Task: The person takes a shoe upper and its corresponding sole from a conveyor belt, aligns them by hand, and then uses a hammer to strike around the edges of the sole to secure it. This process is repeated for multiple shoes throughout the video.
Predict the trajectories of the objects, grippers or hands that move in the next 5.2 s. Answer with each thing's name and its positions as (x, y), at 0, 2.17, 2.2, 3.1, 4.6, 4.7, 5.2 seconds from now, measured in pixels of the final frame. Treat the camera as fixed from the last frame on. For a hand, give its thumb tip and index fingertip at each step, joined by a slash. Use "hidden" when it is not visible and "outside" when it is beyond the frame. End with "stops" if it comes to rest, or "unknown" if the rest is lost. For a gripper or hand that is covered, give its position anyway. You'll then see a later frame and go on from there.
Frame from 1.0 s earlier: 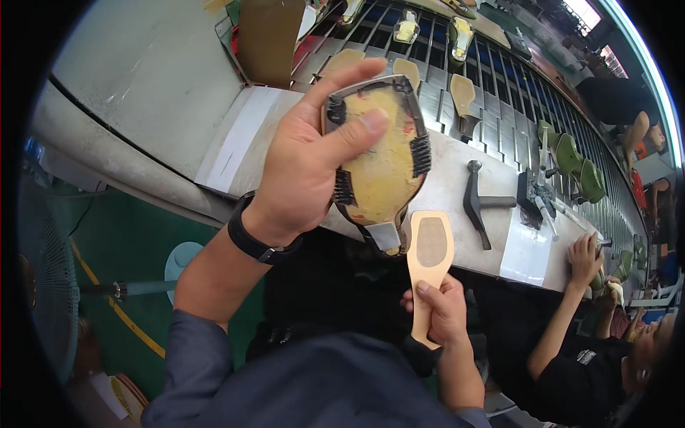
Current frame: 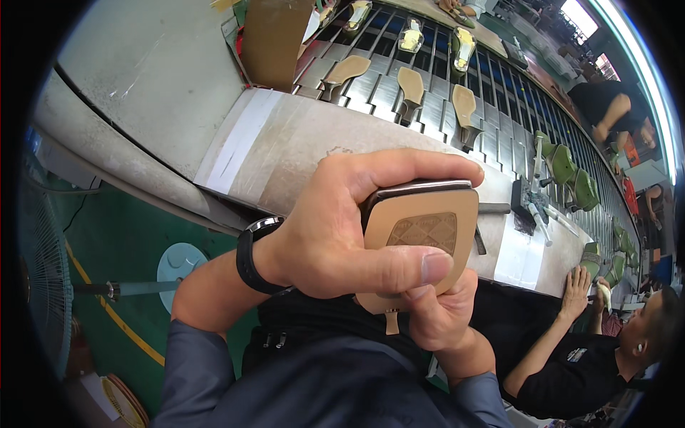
shoe upper on green last: (401, 193) (380, 186) (373, 179) (332, 197) (346, 199) (401, 197) (354, 220)
tan sole with heel: (417, 246) (433, 207) (427, 214) (299, 224) (399, 201) (437, 212) (377, 226)
left hand: (440, 267)/(456, 167) (409, 169)/(434, 122) (404, 174)/(429, 130) (314, 177)/(286, 140) (406, 53)/(444, 75) (379, 54)/(439, 89) (374, 108)/(398, 155)
right hand: (403, 274)/(384, 265) (461, 220)/(426, 201) (456, 232)/(420, 209) (330, 257)/(346, 261) (410, 175)/(420, 117) (477, 182)/(469, 152) (408, 248)/(430, 211)

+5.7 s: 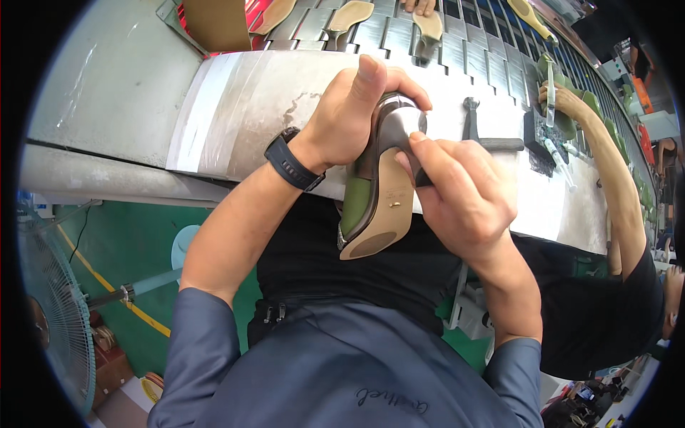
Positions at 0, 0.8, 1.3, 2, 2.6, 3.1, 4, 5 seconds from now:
shoe upper on green last: (361, 182) (380, 164) (385, 167) (385, 169) (384, 168) (369, 154) (359, 149) (370, 128)
tan sole with heel: (390, 195) (416, 169) (421, 174) (422, 174) (421, 169) (378, 125) (377, 179) (392, 152)
left hand: (365, 57)/(417, 106) (432, 75)/(427, 82) (435, 76)/(426, 89) (433, 74)/(426, 85) (427, 84)/(419, 91) (333, 128)/(309, 84) (366, 206)/(356, 152) (388, 217)/(362, 138)
right hand: (414, 154)/(421, 131) (422, 109)/(434, 88) (407, 115)/(407, 107) (422, 128)/(405, 128) (416, 161)/(413, 135) (398, 135)/(414, 97) (382, 199)/(372, 131) (415, 134)/(420, 79)

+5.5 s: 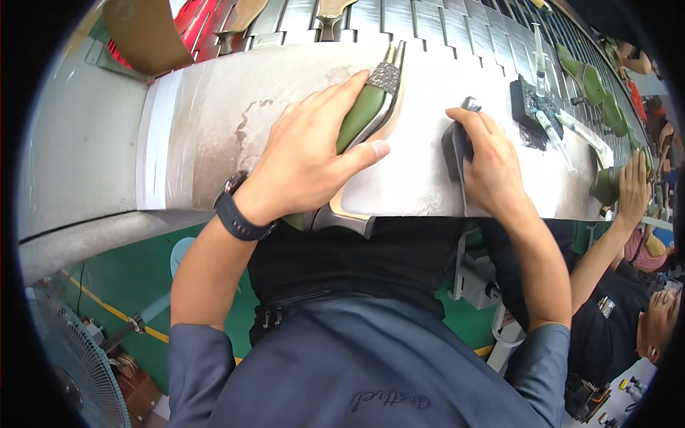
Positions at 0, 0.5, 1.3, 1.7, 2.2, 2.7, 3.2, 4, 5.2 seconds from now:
shoe upper on green last: (351, 131) (359, 127) (365, 116) (362, 122) (348, 128) (349, 129) (345, 128) (314, 132) (272, 176)
tan sole with heel: (366, 150) (380, 136) (391, 127) (382, 137) (362, 143) (356, 154) (362, 151) (438, 110) (324, 192)
black cobbler's hammer: (458, 148) (483, 101) (458, 33) (466, 135) (441, 180) (412, 222) (413, 200) (543, 317) (443, 264)
left hand: (378, 143)/(364, 70) (369, 155)/(378, 70) (366, 162)/(376, 77) (362, 158)/(374, 74) (361, 148)/(359, 71) (339, 134)/(341, 95) (347, 135)/(338, 86) (460, 173)/outside (366, 259)/(301, 272)
right hand: (464, 139)/(455, 111) (447, 89)/(436, 80) (441, 16)/(426, 27) (423, 141)/(427, 101) (396, 176)/(408, 134) (367, 225)/(376, 185) (372, 203)/(371, 170) (510, 424)/(549, 283) (418, 284)/(404, 236)

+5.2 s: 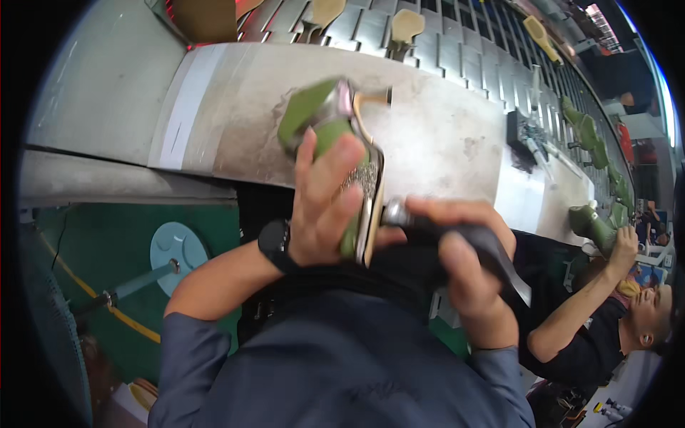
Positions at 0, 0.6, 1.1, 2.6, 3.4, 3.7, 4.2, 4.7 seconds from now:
shoe upper on green last: (334, 144) (321, 128) (313, 128) (334, 141) (322, 131) (316, 122) (272, 69) (469, 28)
tan sole with heel: (377, 166) (358, 131) (353, 130) (373, 144) (359, 136) (353, 125) (268, 105) (444, 49)
black cobbler's hammer: (466, 235) (431, 184) (419, 227) (405, 95) (407, 95) (428, 158) (411, 132) (411, 132)
left hand: (393, 236)/(360, 223) (366, 193)/(349, 158) (346, 180)/(344, 153) (365, 214)/(362, 191) (361, 199)/(347, 170) (349, 183)/(342, 159) (182, 141)/(215, 105) (308, 148)/(305, 123)
right hand: (449, 247)/(438, 209) (419, 175)/(409, 160) (377, 229)/(375, 199) (393, 85)/(387, 83) (377, 86)/(373, 95) (418, 157)/(415, 134) (416, 132)/(398, 112) (481, 43)/(473, 37)

